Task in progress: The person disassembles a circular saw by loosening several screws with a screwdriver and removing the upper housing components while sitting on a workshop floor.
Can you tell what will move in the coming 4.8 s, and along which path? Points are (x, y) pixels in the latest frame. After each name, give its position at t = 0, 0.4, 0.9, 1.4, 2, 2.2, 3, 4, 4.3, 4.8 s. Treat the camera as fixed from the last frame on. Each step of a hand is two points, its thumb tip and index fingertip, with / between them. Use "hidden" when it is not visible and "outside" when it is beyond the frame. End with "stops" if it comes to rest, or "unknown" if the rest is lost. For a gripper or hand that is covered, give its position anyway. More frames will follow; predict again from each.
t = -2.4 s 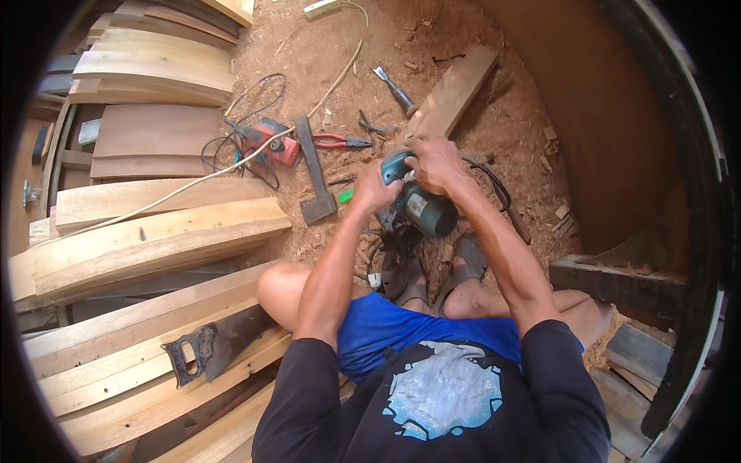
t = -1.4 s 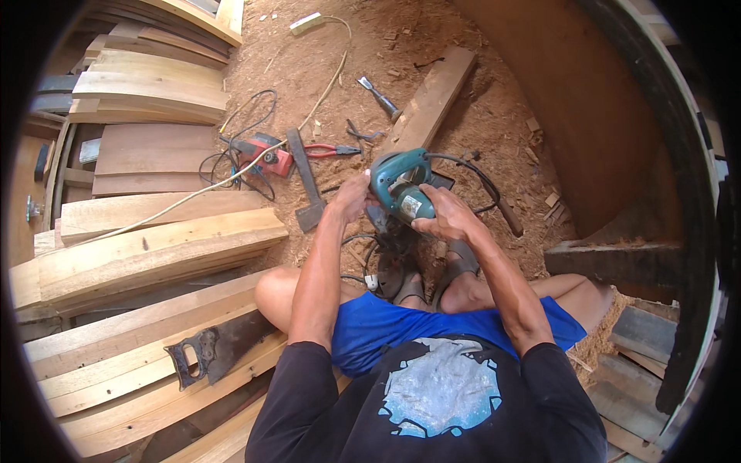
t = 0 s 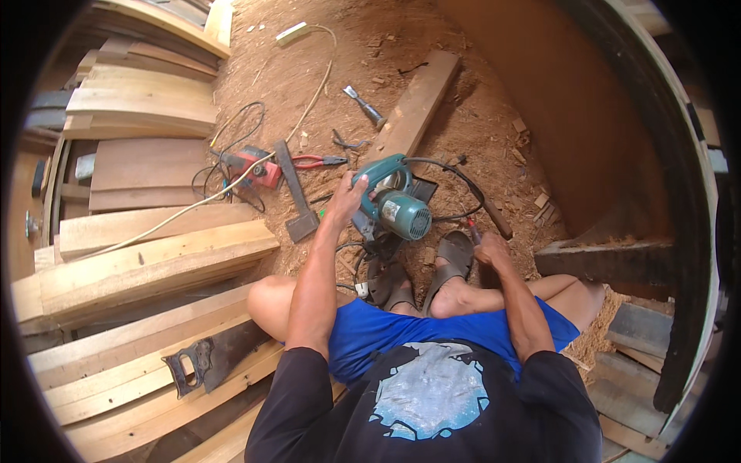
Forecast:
screwdriver with red and dark handle: (474, 229) (506, 218) (412, 227) (396, 221) (396, 219) (393, 222) (395, 223) (395, 222) (398, 219) (401, 216)
left hand: (369, 179)/(367, 176) (382, 208)/(359, 176) (377, 211)/(360, 179) (383, 217)/(370, 181) (383, 216)/(373, 182) (383, 217)/(374, 184) (381, 214)/(370, 187) (385, 215)/(370, 193) stops
right hand: (483, 248)/(488, 241) (515, 246)/(515, 223) (432, 243)/(424, 224) (416, 235)/(411, 220) (417, 234)/(411, 218) (410, 239)/(404, 223) (411, 235)/(418, 217) (415, 234)/(412, 218) (407, 220)/(413, 223) (414, 220)/(418, 214)

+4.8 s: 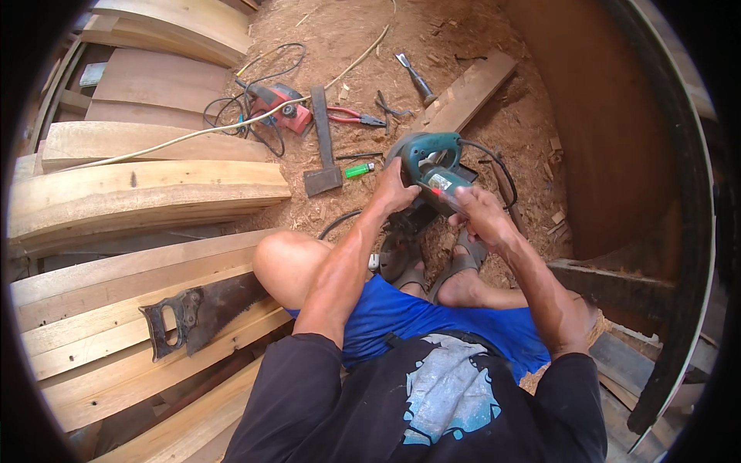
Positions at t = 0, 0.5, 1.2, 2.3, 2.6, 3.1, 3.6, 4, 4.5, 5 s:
right hand: (455, 202)/(456, 197) (458, 197)/(458, 193) (455, 211)/(457, 190) (451, 207)/(456, 194) (456, 205)/(459, 197) (461, 215)/(456, 197) (456, 195)/(455, 199) (458, 201)/(458, 188) (457, 218)/(453, 195) (455, 202)/(454, 192)

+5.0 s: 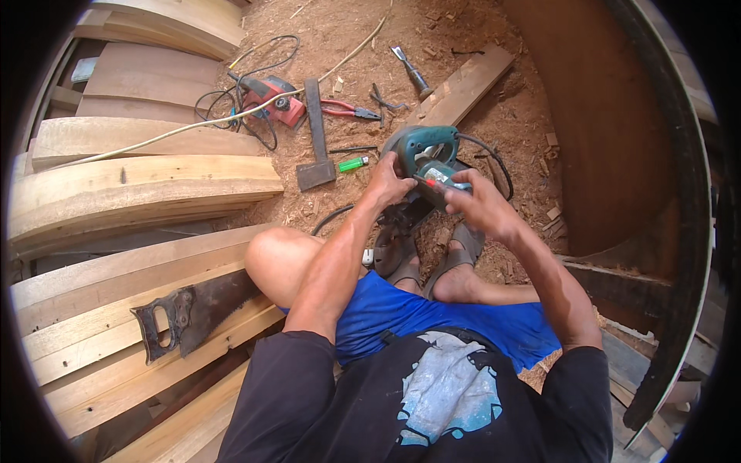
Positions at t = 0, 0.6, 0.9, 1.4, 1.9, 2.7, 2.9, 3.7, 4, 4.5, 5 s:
teal circular saw: (428, 169) (427, 169) (429, 168) (425, 169) (425, 171) (412, 171) (416, 170) (425, 178) (420, 180) (421, 177) (424, 175)
screwdriver with red and dark handle: (434, 184) (434, 185) (434, 187) (432, 186) (481, 179) (494, 238) stops
left hand: (416, 182)/(402, 165) (416, 184)/(403, 167) (414, 182)/(403, 162) (412, 183)/(402, 162) (407, 172)/(396, 156) (386, 148)/(380, 138) (390, 147)/(385, 137) (396, 161)/(395, 151) (390, 164)/(389, 153) (398, 161)/(393, 147) (407, 168)/(391, 149)
right hand: (452, 197)/(451, 187) (448, 197)/(452, 182) (447, 210)/(444, 191) (446, 197)/(444, 186) (491, 201)/(491, 182) (526, 216)/(528, 213) (546, 203)/(546, 199) (512, 176)/(513, 176) (506, 168)/(504, 165) (518, 177)/(520, 179) (470, 161)/(464, 156)

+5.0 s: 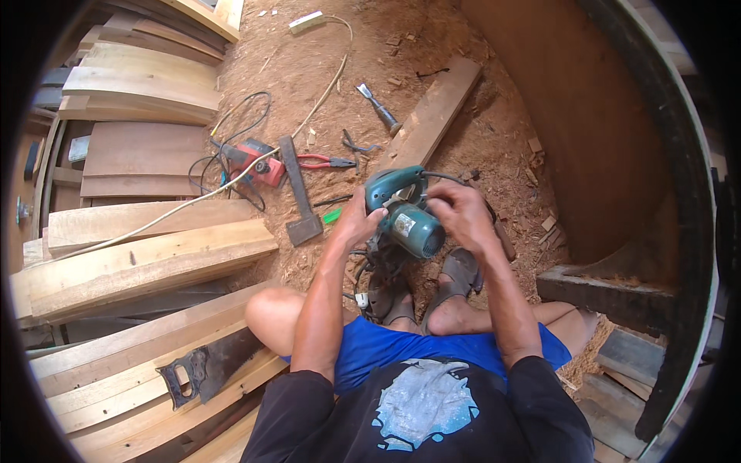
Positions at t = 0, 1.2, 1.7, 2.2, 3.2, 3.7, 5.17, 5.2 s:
screwdriver with red and dark handle: (479, 279) (479, 279) (479, 279) (482, 259) (533, 237) (416, 216) (405, 207) (406, 205)
left hand: (384, 212)/(367, 195) (381, 209)/(370, 187) (386, 207)/(372, 184) (378, 197)/(369, 180) (375, 193)/(370, 181) (382, 196)/(372, 177) stops
right hand: (436, 200)/(430, 195) (378, 199)/(383, 197) (388, 198)/(395, 192) (472, 275)/(485, 273) (535, 270)/(537, 249) (442, 239)/(435, 215) (438, 217)/(442, 199) (439, 216)/(443, 201)

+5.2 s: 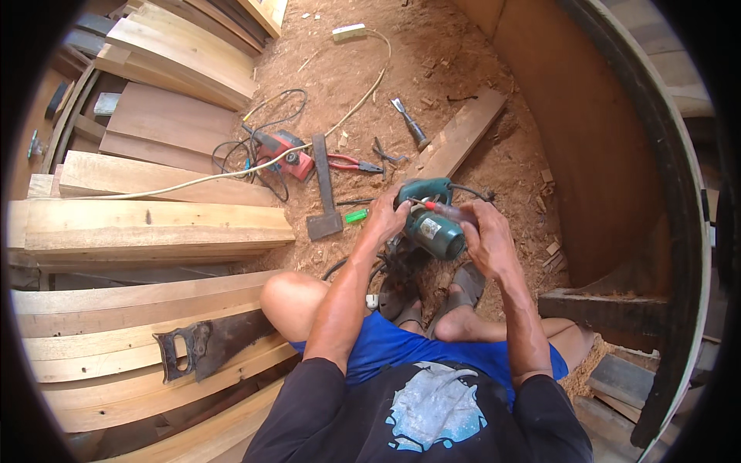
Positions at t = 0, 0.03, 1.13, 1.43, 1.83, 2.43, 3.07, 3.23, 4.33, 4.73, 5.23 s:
left hand: (409, 202)/(404, 181) (410, 203)/(404, 182) (402, 204)/(397, 193) stops
right hand: (464, 222)/(469, 206) (464, 222)/(468, 210) (453, 222)/(458, 215) (457, 222)/(458, 221) (459, 209)/(458, 217) (451, 223)/(452, 208) (446, 212)/(442, 211) (447, 210)/(444, 208) (446, 225)/(439, 215) (447, 224)/(448, 215) (443, 230)/(443, 210)

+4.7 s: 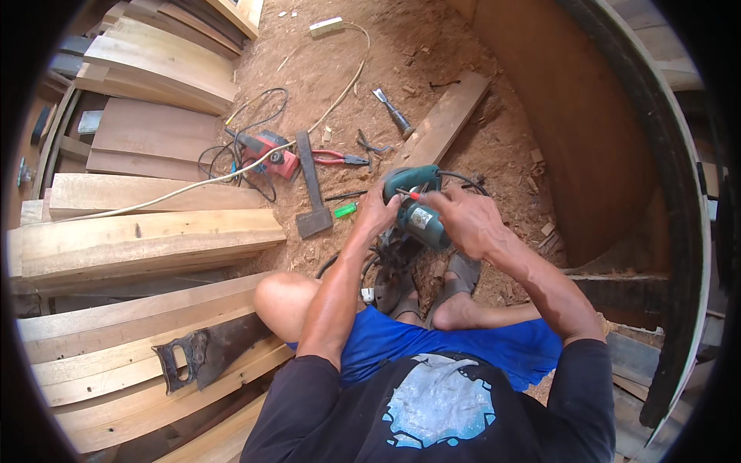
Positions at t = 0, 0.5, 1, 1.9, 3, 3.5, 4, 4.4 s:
teal circular saw: (418, 211) (417, 210) (417, 209) (417, 209) (413, 211) (423, 218) (415, 232) (414, 232)
screwdriver with red and dark handle: (418, 197) (416, 196) (419, 197) (422, 200) (512, 243) (485, 271) stops
left hand: (398, 197)/(387, 185) (398, 197)/(386, 183) (397, 197)/(386, 182) (401, 198)/(390, 182) (391, 186)/(382, 174) (401, 209)/(394, 187) stops
right hand: (437, 211)/(437, 202) (434, 218)/(432, 197) (432, 210)/(436, 198) (434, 215)/(429, 200) (508, 251)/(514, 242) (449, 195)/(455, 167) (413, 212)/(412, 189) (412, 209)/(414, 190)

